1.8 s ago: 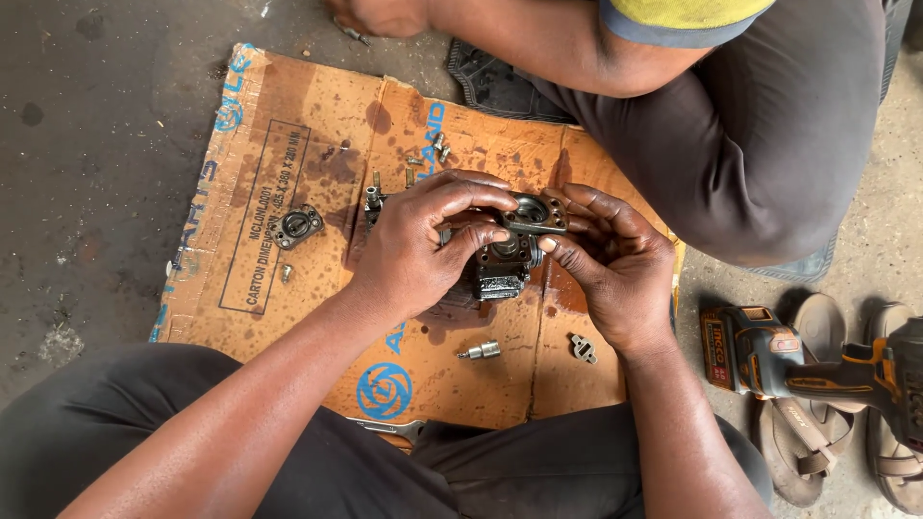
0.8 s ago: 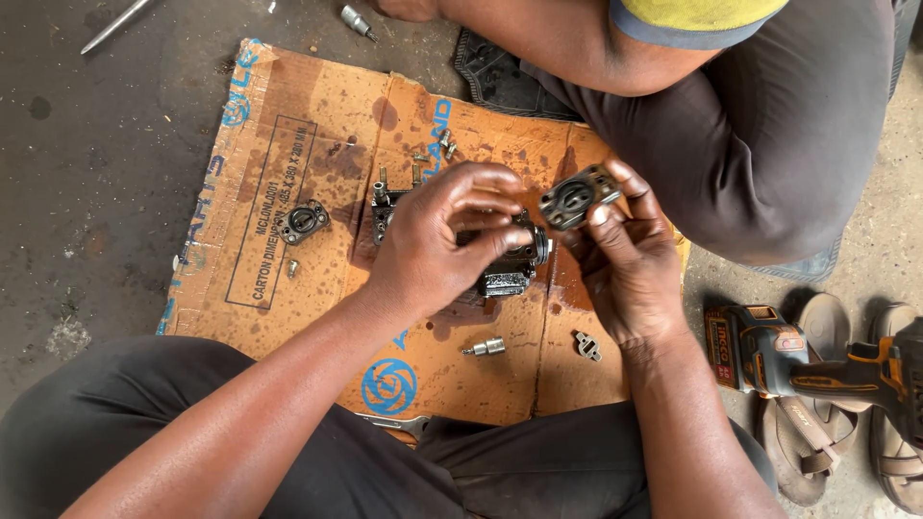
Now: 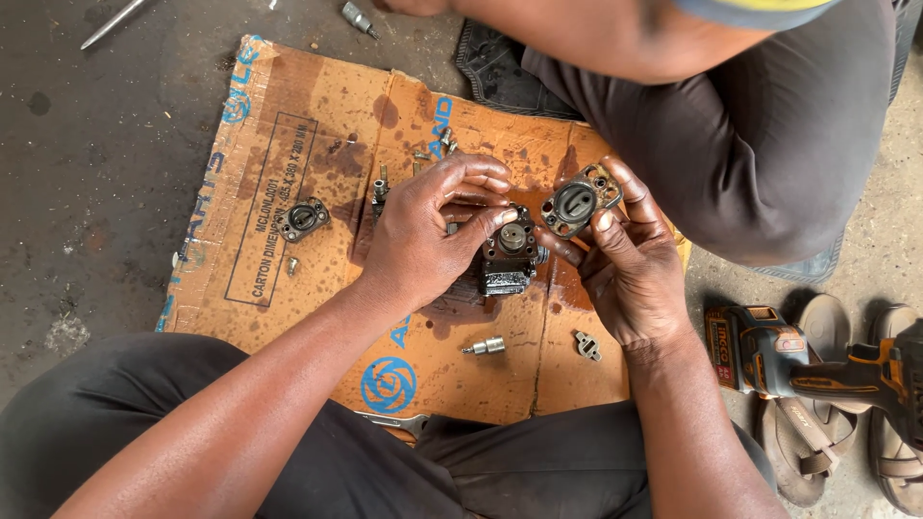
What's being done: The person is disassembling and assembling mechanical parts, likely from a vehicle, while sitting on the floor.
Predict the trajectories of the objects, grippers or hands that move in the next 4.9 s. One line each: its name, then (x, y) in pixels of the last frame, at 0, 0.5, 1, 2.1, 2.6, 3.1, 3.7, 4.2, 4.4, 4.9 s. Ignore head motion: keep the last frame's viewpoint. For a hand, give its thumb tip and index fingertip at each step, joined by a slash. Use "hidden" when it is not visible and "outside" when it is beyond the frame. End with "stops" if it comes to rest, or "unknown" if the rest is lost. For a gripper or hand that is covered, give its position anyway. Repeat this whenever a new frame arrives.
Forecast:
dark metal pump cover plate: (580, 200) (577, 212) (570, 209) (512, 238) (510, 239) (512, 240) (512, 244) (506, 241) (504, 243) (517, 245)
left hand: (504, 216)/(504, 177) (505, 265)/(510, 204) (509, 259)/(509, 209) (488, 221)/(494, 214) (488, 224)/(494, 217) (490, 225)/(494, 217) (497, 268)/(500, 227) (497, 265)/(494, 226) (499, 264)/(494, 227) (499, 262)/(494, 237)
right hand: (602, 215)/(604, 165) (573, 230)/(580, 186) (558, 237)/(574, 189) (518, 264)/(523, 216) (516, 264)/(526, 219) (515, 266)/(524, 220) (516, 267)/(519, 225) (515, 262)/(518, 225) (515, 263)/(516, 225) (516, 270)/(523, 223)

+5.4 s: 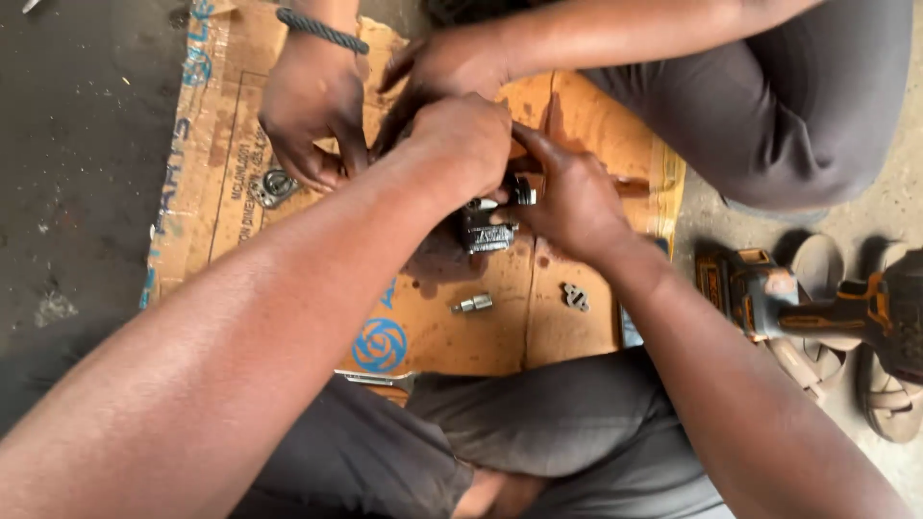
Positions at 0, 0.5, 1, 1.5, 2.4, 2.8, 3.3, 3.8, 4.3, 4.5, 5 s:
dark metal pump cover plate: (490, 200) (492, 191) (485, 183) (484, 179) (489, 178) hidden hidden hidden (483, 195) (492, 178) (492, 179)
small steel bolt: (265, 214) (265, 214) (265, 214) (265, 214) (265, 214) (265, 214) (265, 214) (358, 255) (460, 300) hidden hidden
left hand: (486, 176)/(482, 130) (482, 149)/(482, 129) (481, 170)/(481, 131) (490, 186)/(469, 134) (487, 172)/(489, 130) (497, 153)/(497, 119) (499, 147)/(498, 129) (499, 158)/(492, 143) (498, 136)/(493, 130) (496, 167)/(492, 133) (475, 151)/(486, 114)
right hand: (504, 210)/(514, 117) (501, 205)/(506, 165) (527, 186)/(542, 135) (551, 186)/(548, 174) (558, 259)/(559, 244) (422, 315)/(421, 281) (346, 296)/(341, 254) (289, 281)/(256, 229) (430, 305)/(433, 292) (475, 269)/(474, 251) (463, 211)/(462, 195)

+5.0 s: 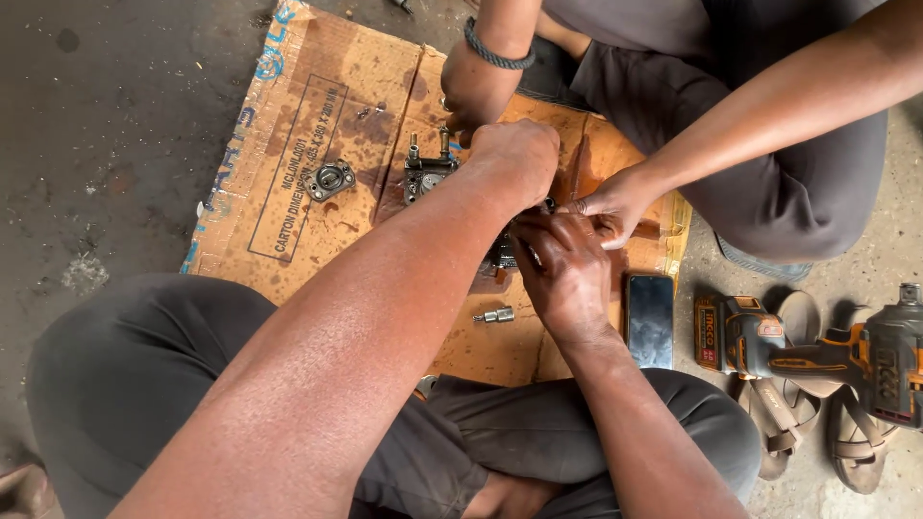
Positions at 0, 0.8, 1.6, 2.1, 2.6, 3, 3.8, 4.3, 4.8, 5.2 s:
chrome socket bit: (496, 316) (530, 307) (616, 191) (578, 187) (568, 174) (562, 172) (570, 169) (575, 171) (581, 180) (645, 164)
left hand: (525, 189)/(537, 157) (539, 193)/(537, 162) (543, 201)/(523, 162) (537, 194)/(522, 167) (536, 196)/(524, 150) (540, 198)/(525, 147) (542, 199)/(527, 156) (538, 189)/(530, 150) (540, 190)/(530, 151) (545, 197)/(541, 155)
right hand: (515, 242)/(518, 227) (516, 309)/(511, 292) (607, 201)/(602, 175) (591, 196)/(580, 175) (561, 187)/(563, 168) (551, 183)/(558, 161) (563, 178)/(575, 158) (565, 184)/(567, 163) (565, 187)/(573, 161) (627, 174)/(635, 157)

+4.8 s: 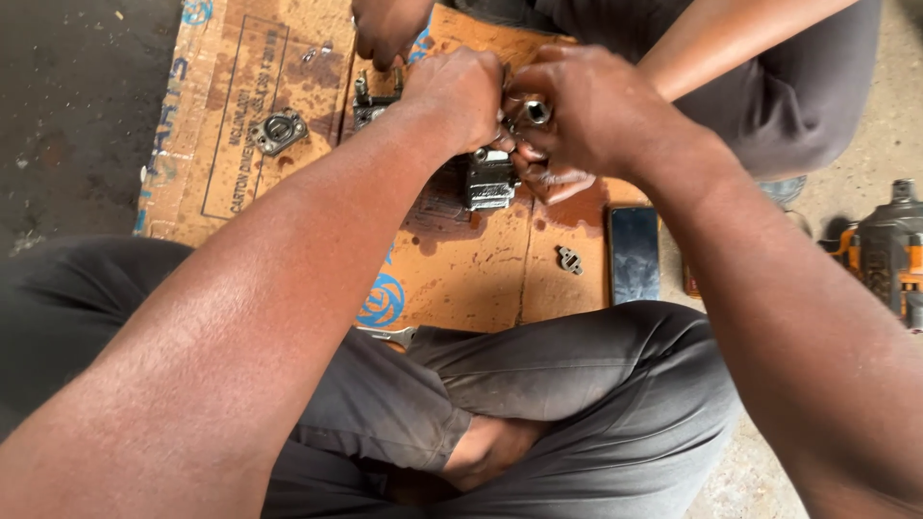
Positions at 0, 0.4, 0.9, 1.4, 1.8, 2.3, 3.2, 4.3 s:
chrome socket bit: (532, 112) (595, 83) (687, 154) (580, 143) hidden hidden (495, 148) hidden
left hand: (494, 132)/(479, 91) (500, 139)/(490, 93) (504, 137)/(488, 107) (496, 152)/(487, 112) (495, 129)/(508, 98) (502, 115)/(505, 103) (498, 124)/(490, 86) (494, 120)/(484, 92)
right hand: (515, 121)/(522, 93) (575, 96)/(582, 76) (675, 154)/(685, 140) (593, 158)/(601, 122) (510, 164)/(499, 132) (498, 150)/(495, 131) (514, 160)/(498, 135) (486, 150)/(488, 129)

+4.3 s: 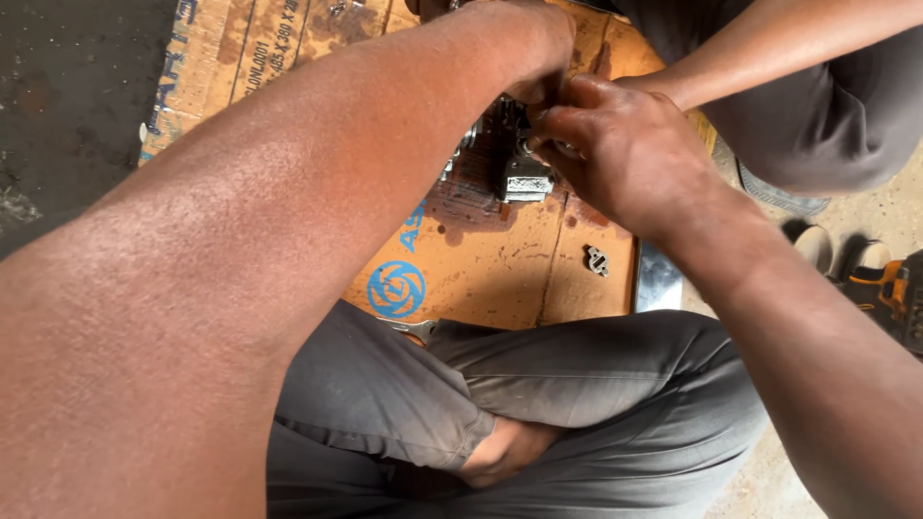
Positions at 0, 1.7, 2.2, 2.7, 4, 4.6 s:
chrome socket bit: hidden hidden (559, 146) (565, 145) (548, 125) (609, 104)
right hand: (540, 156)/(544, 132) (535, 142)/(548, 119) (536, 158)/(554, 127) (545, 155)/(553, 129) (537, 143)/(543, 107) (604, 116)/(613, 83)

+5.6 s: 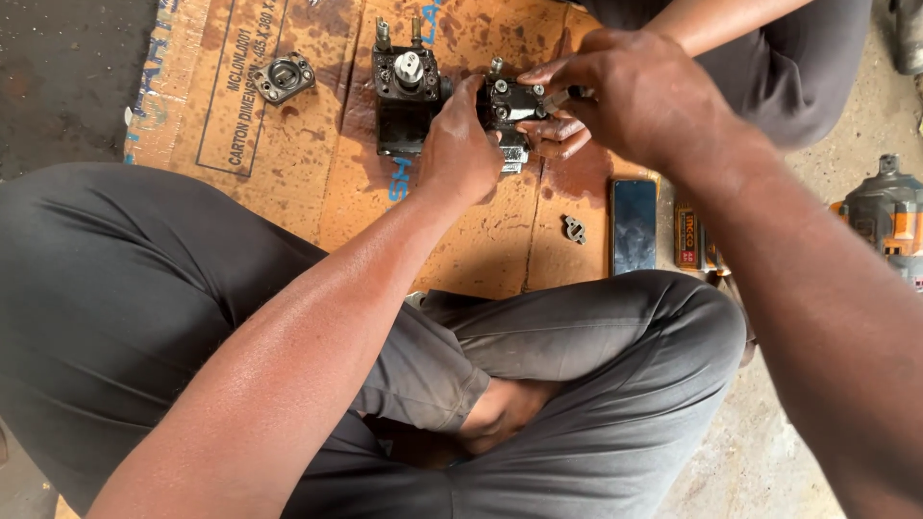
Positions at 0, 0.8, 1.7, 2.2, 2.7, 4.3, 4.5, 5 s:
chrome socket bit: (577, 92) (566, 92) (570, 87) (565, 90) (547, 60) (526, 47) (532, 41) hidden
left hand: (491, 140)/(472, 77) (480, 85)/(493, 28) (480, 81)/(492, 36) (483, 83)/(497, 38) (472, 91)/(487, 40) (508, 72)/(512, 28) (518, 84)/(522, 18) (525, 71)/(542, 36)
right hand: (567, 101)/(556, 83) (551, 100)/(556, 75) (549, 98)/(556, 73) (545, 111)/(576, 84) (539, 69)/(541, 52) (513, 59)/(523, 33) (516, 60)/(535, 40) (588, 120)/(598, 117)

